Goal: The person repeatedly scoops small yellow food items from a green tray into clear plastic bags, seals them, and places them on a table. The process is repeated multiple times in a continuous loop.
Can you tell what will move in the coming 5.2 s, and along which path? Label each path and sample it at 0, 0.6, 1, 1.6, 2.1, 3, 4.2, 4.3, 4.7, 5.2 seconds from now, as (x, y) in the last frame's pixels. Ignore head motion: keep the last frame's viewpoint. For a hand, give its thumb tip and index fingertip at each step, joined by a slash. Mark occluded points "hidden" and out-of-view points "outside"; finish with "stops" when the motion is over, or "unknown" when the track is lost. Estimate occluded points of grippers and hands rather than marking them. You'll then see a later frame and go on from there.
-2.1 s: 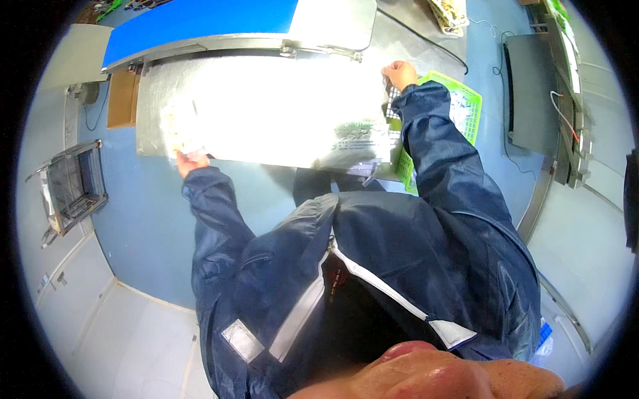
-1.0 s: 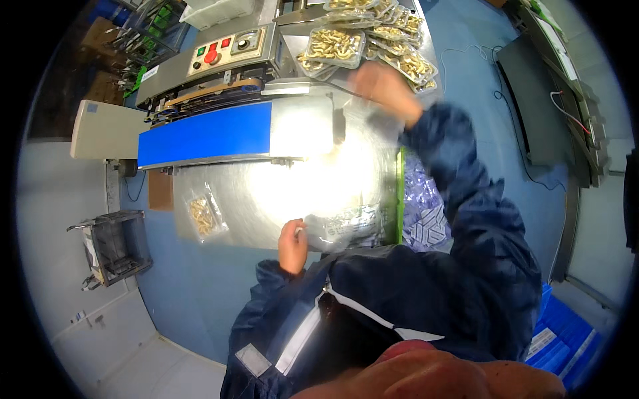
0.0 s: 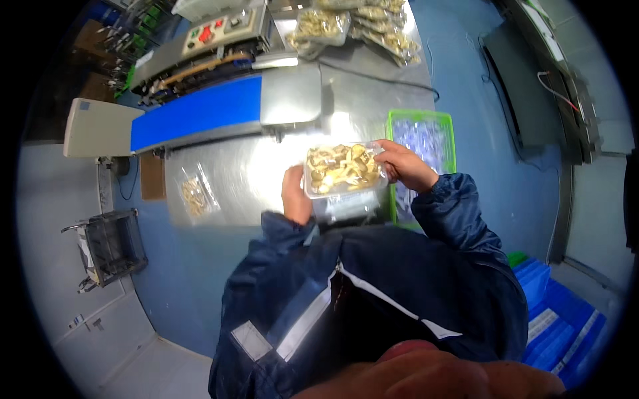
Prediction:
clear tray of yellow food: (344, 168) (345, 243) (337, 229) (329, 215) (328, 216) (326, 200) (322, 195) (322, 194) (314, 192) (305, 203)
clear plastic bag: (329, 199) (320, 222) (314, 226) (320, 208) (323, 210) (326, 200) (326, 197) (326, 195) (316, 192) (308, 203)
left hand: (311, 178)/(308, 168) (303, 209)/(298, 201) (300, 228)/(295, 220) (314, 224)/(304, 208) (311, 214)/(305, 211) (295, 178)/(286, 167) (292, 182)/(306, 177) (293, 181)/(307, 177) (282, 183)/(295, 176) (272, 193)/(286, 183)
right hand: (378, 156)/(368, 148) (374, 217)/(365, 220) (368, 218)/(365, 219) (344, 215)/(354, 202) (345, 210)/(347, 196) (361, 192)/(364, 178) (427, 174)/(433, 169) (436, 152)/(439, 143) (414, 135)/(421, 134) (430, 137)/(430, 136)

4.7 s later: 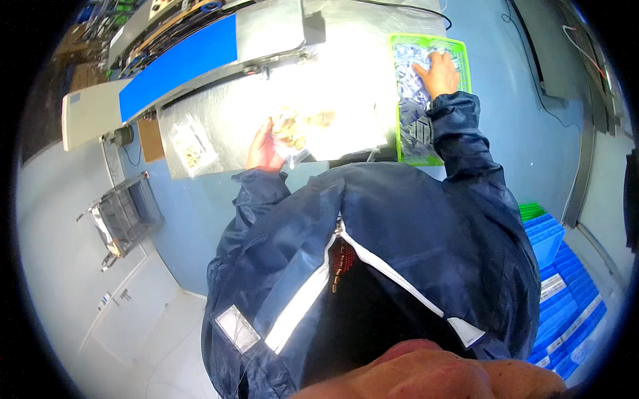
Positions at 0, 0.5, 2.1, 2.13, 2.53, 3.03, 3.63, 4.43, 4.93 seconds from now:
clear tray of yellow food: (300, 128) (291, 140) (285, 158) (281, 158) (229, 149) (220, 148) stops
clear tray of yellow food: hidden hidden hidden hidden hidden (362, 50) (362, 60) stops
clear plastic bag: (303, 128) (295, 139) (290, 156) (286, 156) (228, 146) (219, 145) stops
clear plastic bag: hidden hidden hidden hidden hidden hidden (326, 124) (314, 139) (283, 142)
small blue-white sachet: hidden (440, 65) (313, 71) (323, 61) hidden hidden hidden hidden hidden
left hand: (267, 121)/(283, 111) (257, 133)/(273, 121) (254, 155)/(270, 139) (252, 157)/(267, 140) (223, 164)/(229, 153) (284, 116)/(271, 108) (311, 117)/(303, 107) (308, 130)/(304, 125) (272, 153)/(271, 137)
right hand: (420, 62)/(428, 61) (437, 64)/(438, 63) (311, 82)/(320, 69) (321, 71)/(332, 63) (336, 93)/(333, 57) (371, 55)/(375, 50) (333, 100)/(337, 106) (314, 126)/(321, 126) (342, 47)/(348, 45)

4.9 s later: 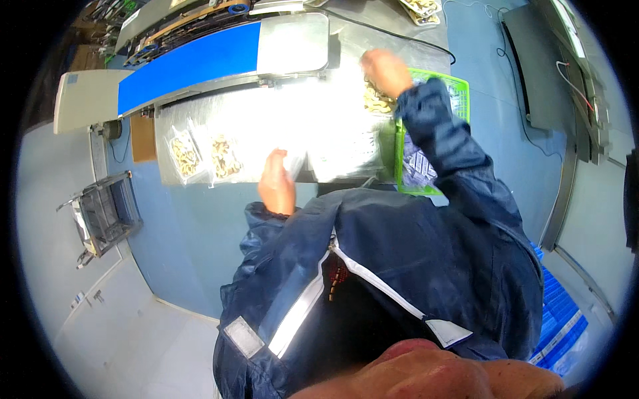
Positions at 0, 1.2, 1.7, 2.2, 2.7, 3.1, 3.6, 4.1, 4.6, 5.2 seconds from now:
clear tray of yellow food: (377, 92) (343, 161) (334, 159) (329, 156) (330, 149) (327, 137) (316, 162) (310, 155) (313, 156) (321, 163)
clear plastic bag: (297, 160) (320, 155) (325, 152) (323, 149) (326, 142) (329, 138) (317, 162) (312, 156) (315, 157) (327, 162)
small blue-white sachet: hidden hidden hidden hidden hidden hidden hidden hidden (435, 107) (364, 135)
left hand: (283, 169)/(285, 152) (310, 167)/(306, 160) (307, 165)/(304, 161) (303, 166)/(299, 160) (320, 160)/(320, 154) (340, 171)/(337, 154) (287, 157)/(291, 149) (286, 151)/(294, 144) (288, 151)/(296, 145) (288, 161)/(301, 149)
right hand: (363, 73)/(367, 71) (363, 163)/(361, 162) (354, 162)/(352, 162) (345, 164)/(346, 165) (342, 149)/(344, 150) (349, 147)/(347, 147) (427, 143)/(431, 139) (442, 131)/(439, 125) (433, 108)/(434, 108) (370, 148)/(361, 121)

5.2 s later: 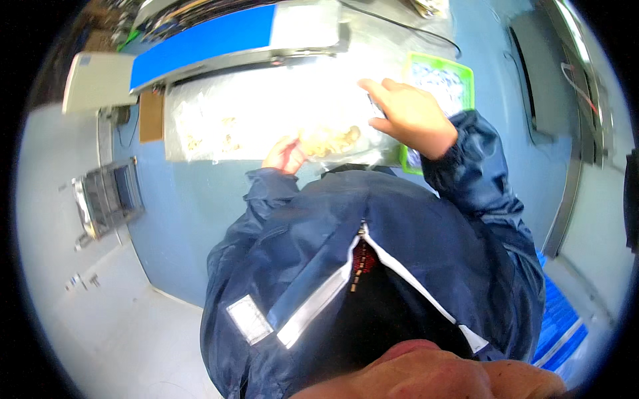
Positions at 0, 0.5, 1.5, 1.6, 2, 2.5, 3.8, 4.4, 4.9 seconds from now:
clear tray of yellow food: (329, 141) (311, 140) (232, 134) stops
clear tray of yellow food: hidden hidden hidden hidden outside outside (359, 144) (348, 121) (354, 95)
clear plastic bag: (334, 141) (320, 137) (233, 132) stops
clear plastic bag: hidden hidden (342, 108) (335, 120) (344, 119) (305, 128) (339, 134) (346, 117) (351, 99)
small blue-white sachet: (373, 102) (325, 115) hidden hidden hidden hidden hidden hidden hidden
left hand: (295, 134)/(309, 125) (275, 149)/(287, 138) (245, 114)/(243, 105) (315, 111)/(314, 102) (337, 112)/(339, 112) (299, 133)/(297, 126) (331, 145)/(328, 136) (350, 140)/(358, 123) (369, 137)/(372, 129)
right hand: (379, 115)/(370, 88) (334, 113)/(327, 107) (348, 91)/(352, 95) (332, 100)/(340, 104) (339, 92)/(341, 93) outside (388, 148)/(384, 152) (366, 130)/(364, 132) (370, 119)/(372, 107)

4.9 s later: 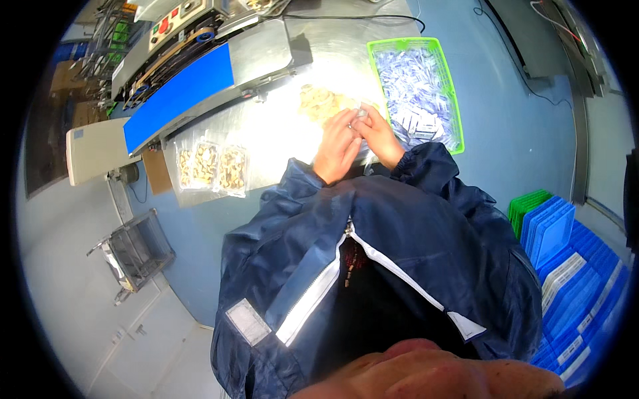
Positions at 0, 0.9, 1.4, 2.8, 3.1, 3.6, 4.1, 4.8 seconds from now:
bagged tray of yellow food: (185, 166) (185, 166) (185, 166) (185, 166) (185, 166) (185, 166) (169, 182) (172, 180)
clear tray of yellow food: (206, 163) (206, 163) (206, 163) (206, 163) (206, 163) (205, 162) (189, 170) (191, 170)
clear tray of yellow food: (326, 105) (320, 127) (322, 125) (291, 160) (254, 166) (264, 167) (232, 158) (232, 158)
clear plastic bag: (206, 160) (206, 160) (206, 160) (206, 160) (206, 160) (205, 160) (189, 168) (191, 168)
clear plastic bag: (329, 107) (323, 132) (325, 130) (299, 156) (261, 166) (268, 167) (232, 155) (232, 155)
small blue-white sachet: hidden hidden (435, 80) (278, 129) hidden hidden hidden hidden
left hand: (358, 140)/(358, 131) (294, 130)/(298, 123) (298, 127)/(303, 119) (270, 176)/(280, 158) (248, 178)/(255, 161) (225, 166)/(206, 158) (203, 169)/(186, 169) (315, 118)/(308, 107)
right hand: (355, 121)/(355, 108) (405, 123)/(413, 118) (430, 85)/(432, 84) (283, 135)/(286, 128) (279, 165)/(278, 157) (274, 153)/(286, 157) (267, 137)/(273, 129) (337, 94)/(342, 96)

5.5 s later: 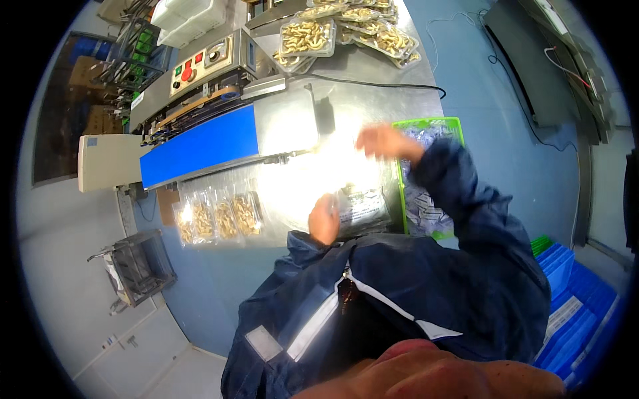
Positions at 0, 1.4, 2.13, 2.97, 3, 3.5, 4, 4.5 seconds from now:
clear tray of yellow food: hidden (377, 217) (361, 223) (334, 216) (336, 216) (340, 210) (341, 205) (333, 201)
clear plastic bag: (344, 202) (346, 213) (356, 217) (338, 218) (340, 217) (344, 211) (345, 207) (340, 203)
small blue-white sachet: hidden hidden hidden hidden hidden hidden (435, 144) (389, 182)
left hand: (337, 205)/(335, 202) (336, 213)/(331, 212) (345, 228)/(345, 223) (312, 216)/(316, 208) (313, 216)/(318, 208) (320, 209)/(323, 200) (319, 204)/(323, 196) (309, 209)/(319, 199)
right hand: (357, 149)/(360, 151) (408, 218)/(405, 222) (373, 223)/(371, 224) (435, 195)/(442, 193) (435, 196)/(441, 193) (452, 171)/(451, 166) (429, 147)/(436, 144) (393, 183)/(396, 179)

